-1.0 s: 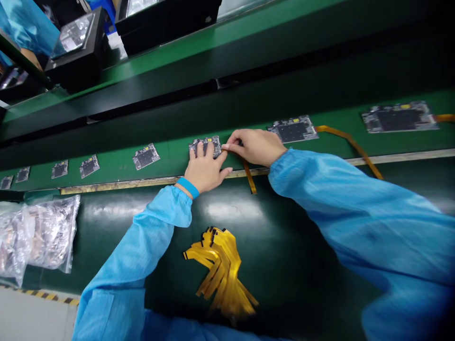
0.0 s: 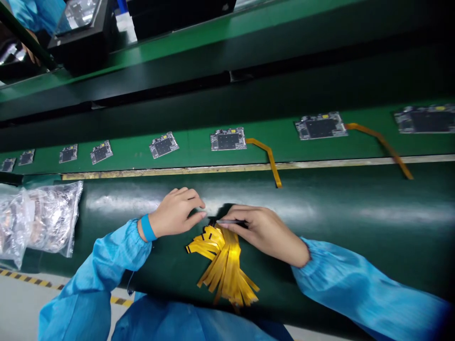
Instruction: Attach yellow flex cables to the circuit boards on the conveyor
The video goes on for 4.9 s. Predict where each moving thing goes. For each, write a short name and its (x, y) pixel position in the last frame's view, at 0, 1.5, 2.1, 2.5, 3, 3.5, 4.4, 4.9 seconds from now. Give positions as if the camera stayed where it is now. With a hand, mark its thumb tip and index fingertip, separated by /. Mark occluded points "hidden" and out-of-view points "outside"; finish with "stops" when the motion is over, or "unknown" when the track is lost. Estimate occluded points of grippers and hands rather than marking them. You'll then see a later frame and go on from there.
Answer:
yellow flex cable: hidden (227, 175) (217, 153) (219, 152) (227, 151) (233, 152) (244, 153) (254, 155)
metal tweezers: (229, 222) (238, 162) (217, 139) (217, 139) (223, 138) (222, 140) (230, 138) (240, 137)
dark circuit board: (164, 145) (181, 141) (179, 143) (185, 142) (193, 141) (201, 140) (210, 139) (216, 139)
left hand: (203, 213)/(202, 210) (190, 158)/(191, 150) (185, 149)/(184, 148) (194, 147)/(194, 149) (201, 147)/(199, 149) (193, 149)/(197, 152) (226, 168)/(220, 148) (241, 167)/(226, 145)
right hand: (220, 221)/(219, 227) (219, 164)/(222, 169) (201, 143)/(204, 147) (203, 143)/(206, 147) (208, 142)/(211, 145) (212, 144)/(212, 146) (222, 144)/(223, 146) (227, 137)/(228, 143)

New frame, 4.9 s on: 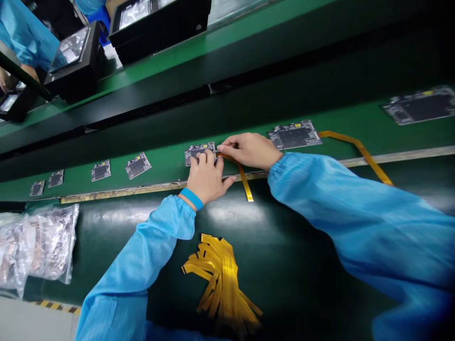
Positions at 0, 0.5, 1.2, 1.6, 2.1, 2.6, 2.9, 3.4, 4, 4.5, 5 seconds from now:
yellow flex cable: (240, 168) (252, 174) (341, 151) stops
yellow flex cable: hidden hidden hidden (189, 266) (196, 199) (202, 173) (200, 172) (204, 170) (212, 169) (221, 167) (229, 166)
metal tweezers: (230, 146) (239, 147) (214, 235) (224, 241) (209, 172) (201, 152) (199, 152) (199, 152) (206, 150) (211, 149) (216, 147)
dark circuit board: (200, 154) (206, 155) (267, 151) stops
dark circuit board: (138, 165) (138, 165) (138, 165) (150, 166) (151, 168) (157, 166) (161, 165) (167, 164) (174, 162) (182, 160) (186, 159)
left hand: (234, 177)/(218, 155) (238, 176)/(228, 155) (180, 195)/(179, 193) (161, 172)/(160, 158) (157, 172)/(167, 166) (179, 162)/(178, 162) (176, 161)/(178, 161) (176, 171)/(179, 171) (183, 173)/(184, 171) (190, 174)/(191, 171) (214, 179)/(207, 163)
right hand: (217, 147)/(220, 152) (224, 148)/(231, 151) (212, 239)/(216, 241) (207, 245)/(211, 253) (192, 177)/(206, 186) (189, 159)/(195, 162) (187, 158)/(192, 161) (192, 157)/(195, 160) (199, 155)/(202, 158) (204, 155)/(206, 158) (209, 153)/(211, 156)

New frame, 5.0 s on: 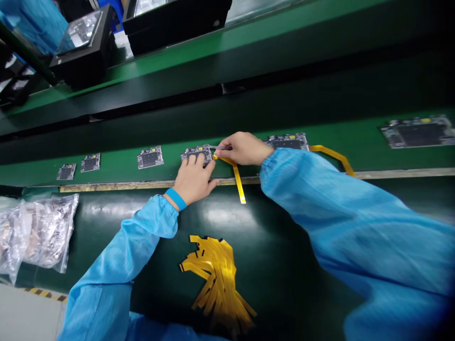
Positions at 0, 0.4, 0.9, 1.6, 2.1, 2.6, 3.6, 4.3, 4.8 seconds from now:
yellow flex cable: (235, 168) (240, 168) (253, 172) stops
yellow flex cable: hidden hidden hidden hidden hidden (205, 199) (204, 177) (212, 175) (222, 181)
metal tweezers: (222, 148) (227, 149) (238, 150) (237, 192) (204, 238) (208, 177) (203, 157) (210, 155) (216, 156)
dark circuit board: (197, 156) (201, 156) (208, 155) (213, 162) stops
dark circuit board: (150, 157) (150, 157) (150, 157) (164, 160) (156, 165) (157, 166) (169, 164) (176, 163) (183, 162)
left hand: (217, 180)/(212, 163) (233, 178)/(219, 157) (241, 177)/(225, 157) (169, 167)/(176, 151) (157, 170)/(172, 154) (176, 165)/(176, 165) (175, 166)/(181, 167) (199, 182)/(199, 165) (210, 182)/(204, 164)
right hand: (215, 153)/(216, 156) (220, 154)/(220, 155) (227, 153)/(227, 154) (221, 197)/(227, 197) (201, 241)/(203, 245) (190, 182)/(202, 189) (193, 163)/(197, 164) (202, 161)/(203, 164) (207, 157)/(207, 159)

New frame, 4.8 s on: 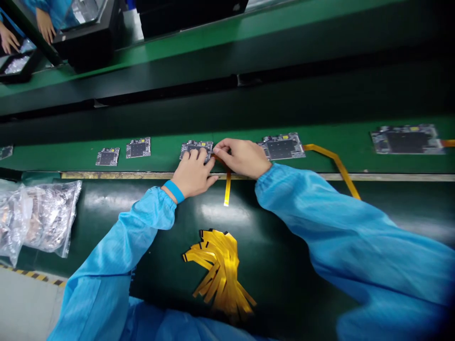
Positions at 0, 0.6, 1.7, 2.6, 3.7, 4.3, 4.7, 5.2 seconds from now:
yellow flex cable: (229, 175) (238, 177) (328, 172) stops
yellow flex cable: hidden hidden (190, 253) (200, 161) (212, 156) (222, 158) (230, 161) (252, 153)
metal tweezers: (225, 150) (235, 152) (225, 225) (199, 145) (204, 140) (214, 140) (220, 141) (226, 175)
dark circuit board: (197, 152) (204, 153) (276, 147) stops
dark circuit board: (138, 148) (138, 148) (154, 149) (169, 144) (180, 143) (187, 143) (193, 143) (216, 143)
left hand: (217, 176)/(211, 158) (215, 176)/(217, 164) (165, 158)/(166, 160) (173, 149)/(175, 151) (191, 165)/(192, 153) (208, 166)/(203, 148) (214, 167)/(208, 148) (194, 183)/(192, 180)
right hand: (215, 150)/(214, 153) (223, 152)/(227, 155) (209, 229)/(212, 236) (188, 150)/(191, 152) (196, 145)/(197, 146) (202, 140)/(203, 144) (207, 145)/(210, 147) (213, 181)/(217, 178)

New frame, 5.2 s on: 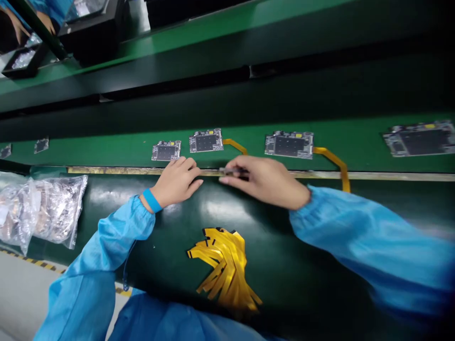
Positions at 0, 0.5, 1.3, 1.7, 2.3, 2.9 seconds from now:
yellow flex cable: hidden hidden (225, 176) (218, 167) (215, 166) (223, 165)
metal tweezers: (234, 171) (217, 225) (223, 153) (219, 146) (216, 147) (221, 145)
dark circuit board: (166, 151) (173, 151) (178, 148) (182, 148) (188, 148) (195, 147)
left hand: (200, 179)/(198, 176) (178, 171)/(179, 164) (180, 153)/(184, 148) (194, 152)/(193, 152) (185, 151)/(189, 155) (199, 166)/(202, 157)
right hand: (220, 177)/(224, 175) (212, 228)/(219, 233) (204, 156)/(212, 163) (204, 150)/(209, 154) (206, 150)/(208, 152) (212, 151)/(214, 153)

